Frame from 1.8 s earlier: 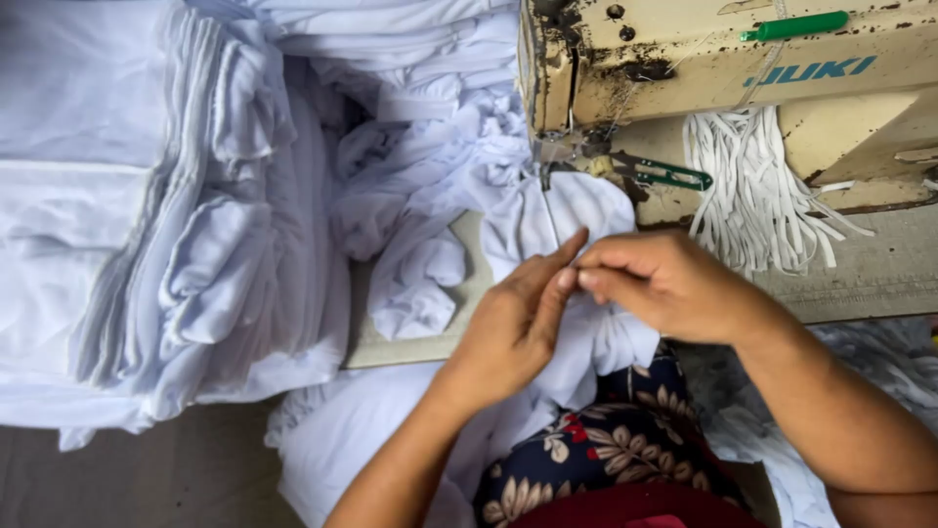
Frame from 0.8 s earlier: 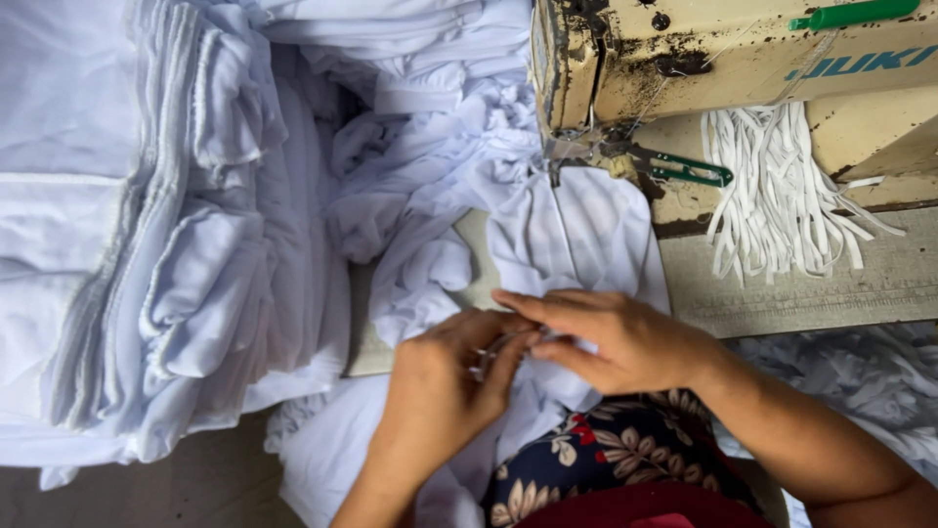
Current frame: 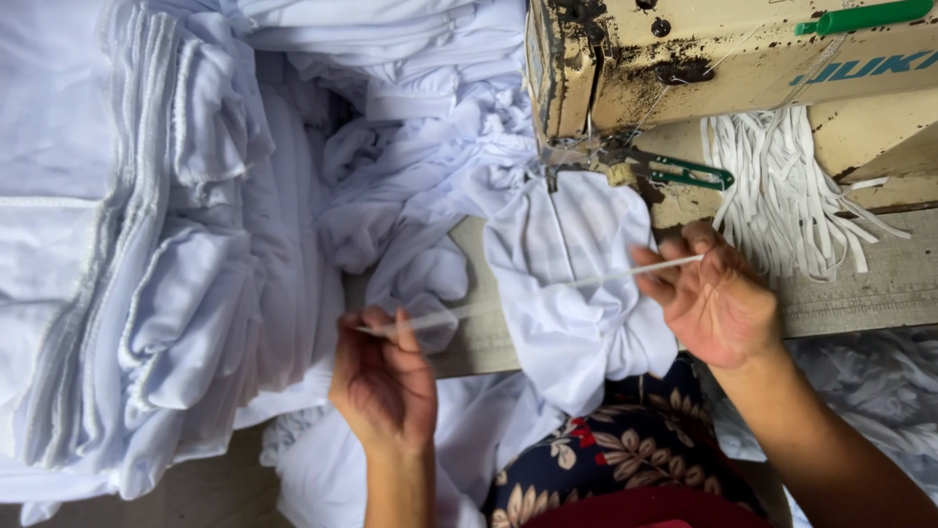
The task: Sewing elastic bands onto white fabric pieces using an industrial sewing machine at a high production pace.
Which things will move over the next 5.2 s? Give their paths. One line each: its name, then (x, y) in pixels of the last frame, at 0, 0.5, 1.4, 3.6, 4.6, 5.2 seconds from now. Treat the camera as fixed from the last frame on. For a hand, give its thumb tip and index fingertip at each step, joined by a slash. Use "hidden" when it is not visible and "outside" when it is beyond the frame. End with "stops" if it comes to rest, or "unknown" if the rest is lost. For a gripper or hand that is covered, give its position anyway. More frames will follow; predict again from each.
white elastic band: (535, 290) (564, 364) (556, 298) hidden (547, 198) (549, 208)
white fabric piece: (576, 286) (576, 286) (585, 279) (603, 285) (534, 276) (572, 332)
bunch of white fabric pieces: (421, 195) (421, 195) (421, 195) (421, 195) (421, 195) (465, 210)
green thread snips: (683, 172) (683, 172) (683, 172) (683, 172) (607, 177) (684, 163)
left hand: (349, 332)/(349, 322) (558, 331)/(562, 281) (552, 220)/(555, 213) (600, 227)/(569, 173) (548, 211)/(572, 188) (460, 262)/(411, 225)
right hand: (703, 266)/(701, 253) (565, 331)/(562, 314) (570, 220)/(568, 219) (880, 151)/(882, 162) (596, 179)/(627, 184) (587, 369)/(571, 307)

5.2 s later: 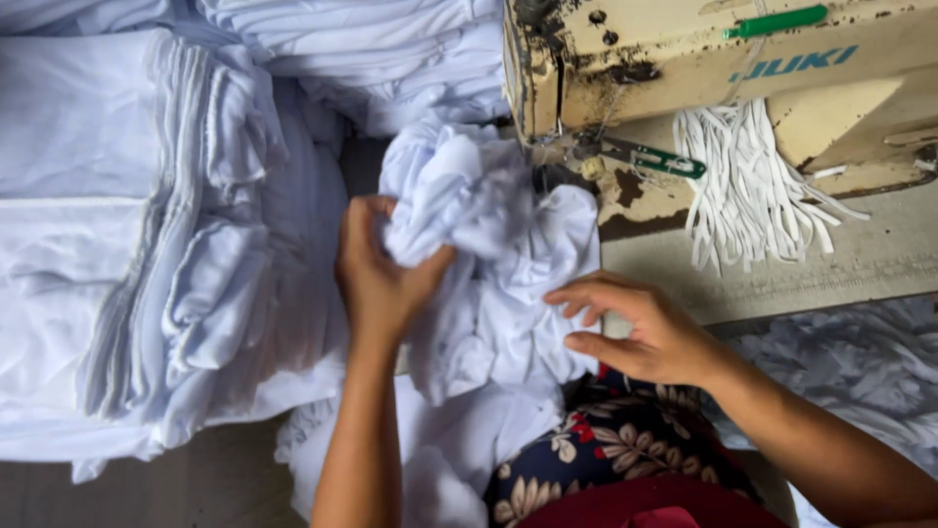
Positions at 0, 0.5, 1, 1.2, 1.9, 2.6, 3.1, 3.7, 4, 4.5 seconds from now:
white fabric piece: (539, 293) (539, 293) (541, 281) (546, 263) (465, 247) (468, 276) (459, 246) (465, 228) (462, 213) (466, 247)
bunch of white fabric pieces: (454, 205) (827, 420) hidden hidden hidden hidden hidden hidden hidden hidden
left hand: (451, 251)/(406, 219) (595, 401)/(602, 378) (535, 281)/(526, 272) (558, 283)/(549, 276) (517, 228)/(523, 203) (551, 367)/(585, 331) (521, 284)/(553, 250) (480, 200)/(488, 195) (516, 286)/(507, 272) (556, 330)/(555, 325)
right hand: (569, 345)/(553, 289) (782, 317)/(834, 433) unknown

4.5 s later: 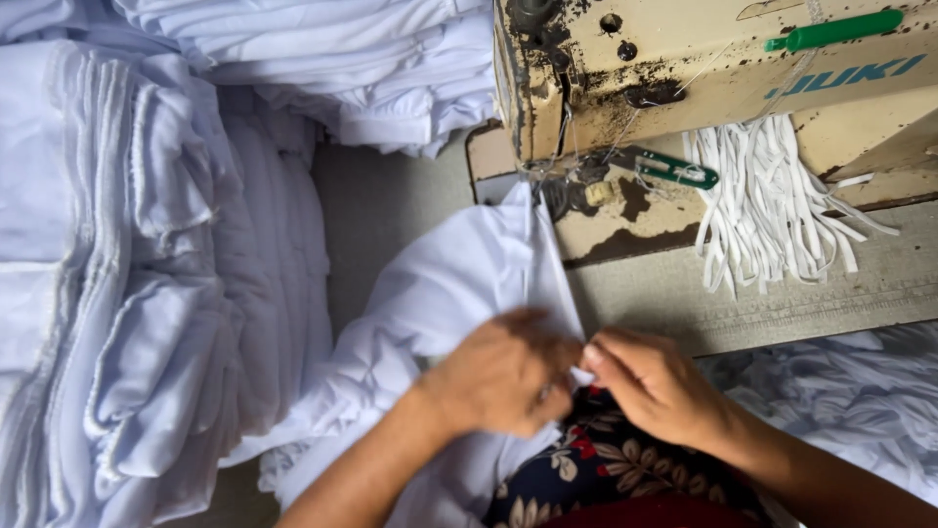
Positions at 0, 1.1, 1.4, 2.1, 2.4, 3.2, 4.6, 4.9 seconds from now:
white fabric piece: (462, 286) (446, 252) (466, 245) (482, 288) (483, 313) (468, 266) (464, 278) (464, 242)
left hand: (566, 373)/(563, 364) (512, 251)/(530, 226) (479, 275)/(470, 258) (577, 382)/(565, 385) (580, 416)/(595, 376) (536, 315)/(558, 282) (544, 302)/(563, 273) (525, 256)/(542, 232)
right hand: (585, 359)/(585, 371) (561, 296)/(543, 293) (539, 263)/(523, 244) (599, 346)/(592, 359) (590, 345)/(579, 255) (577, 383)/(564, 372) (579, 376)/(567, 365) (565, 310)/(553, 307)

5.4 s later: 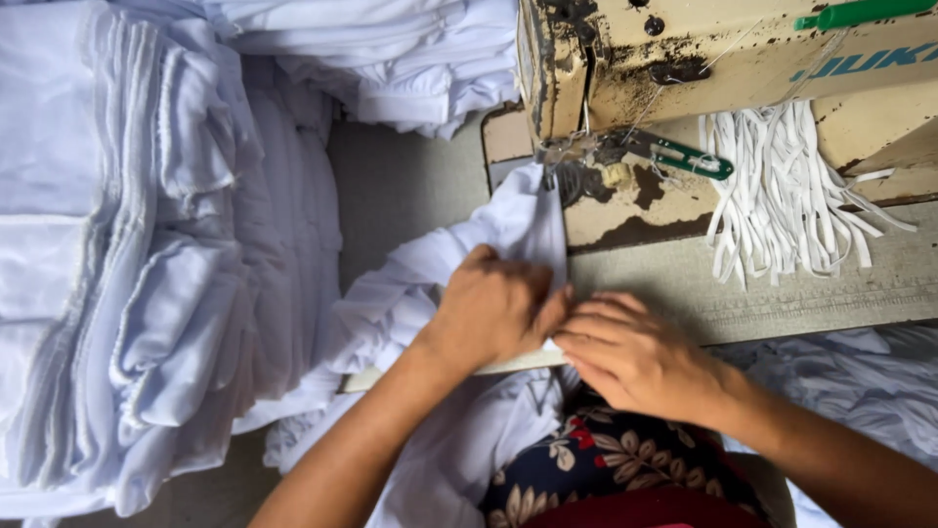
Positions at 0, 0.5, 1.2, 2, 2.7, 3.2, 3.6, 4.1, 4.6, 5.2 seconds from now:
white fabric piece: (454, 257) (459, 245) (425, 209) stops
white fabric piece: hidden hidden hidden (503, 424) (538, 524) outside (558, 483) (572, 448) (593, 387) (594, 309)
left hand: (558, 312)/(539, 304) (543, 268)/(561, 248) (502, 371)/(509, 358) (515, 420)/(511, 417) unknown
right hand: (568, 360)/(561, 356) (577, 322)/(561, 314) (572, 456)/(569, 441) (517, 448)/(518, 417) outside (650, 505)/(604, 483) outside/(577, 512) (672, 455)/(632, 419) (620, 397)/(606, 362) (571, 182)/(602, 198)

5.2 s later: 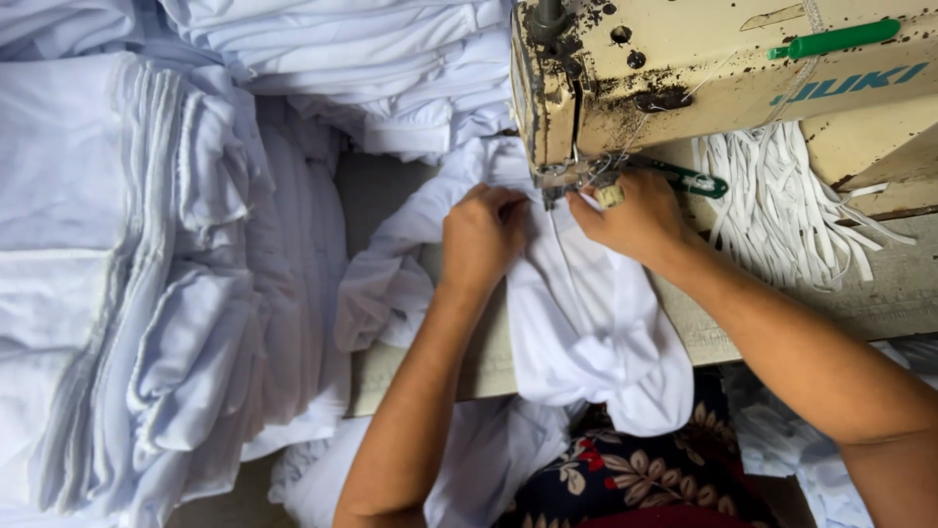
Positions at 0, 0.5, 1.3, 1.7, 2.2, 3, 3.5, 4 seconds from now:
white fabric piece: (594, 315) (595, 311) (594, 321) (588, 311) (585, 309) (575, 299) stops
white elastic band: hidden hidden hidden hidden hidden (574, 341) (518, 302) (565, 382)
left hand: (524, 207)/(524, 200) (527, 208)/(523, 198) (532, 240)/(522, 233) (518, 220)/(510, 214) (520, 206)/(515, 184) (511, 380)/(533, 365) (347, 351)/(354, 346) (539, 337)/(538, 291)
right hand: (566, 191)/(597, 206) (750, 138)/(775, 148) (592, 245)/(595, 227) (568, 212)/(588, 220) (739, 158)/(745, 138) (631, 320)/(612, 315) (684, 276)/(678, 257) (583, 338)/(569, 327)

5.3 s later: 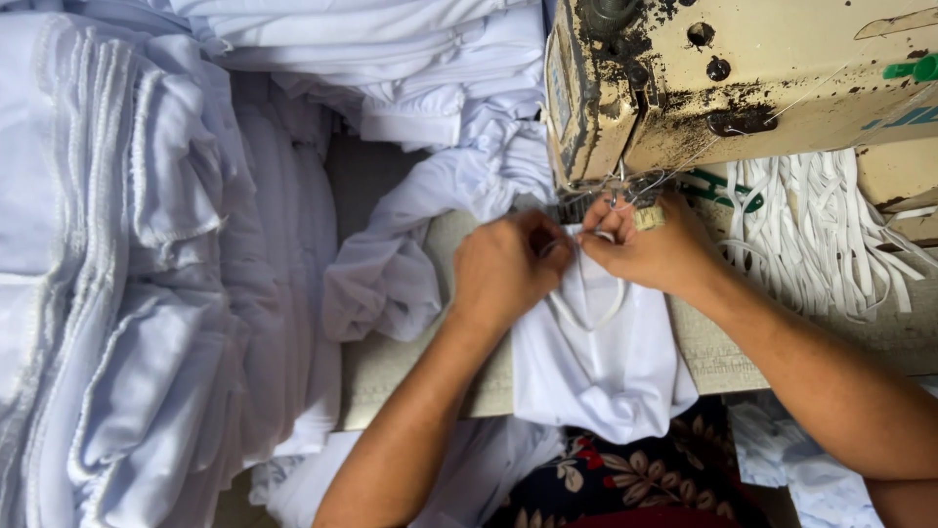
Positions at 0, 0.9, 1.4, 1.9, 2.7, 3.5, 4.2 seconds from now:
green thread snips: (715, 189) (715, 189) (715, 189) (715, 189) (612, 209) (780, 195) (780, 195)
white fabric piece: (598, 345) (591, 343) (607, 344) (618, 346) (539, 345) (554, 325) (487, 339)
white elastic band: (589, 323) (573, 282) hidden hidden (577, 238) (571, 268) hidden
left hand: (564, 248)/(555, 230) (537, 233)/(554, 226) (595, 254)/(577, 199) (617, 263)/(588, 197) (564, 251)/(583, 227) (590, 371)/(565, 351) (551, 260)/(562, 232)
right hand: (580, 241)/(588, 226) (601, 220)/(578, 222) (829, 187)/(836, 184) unknown

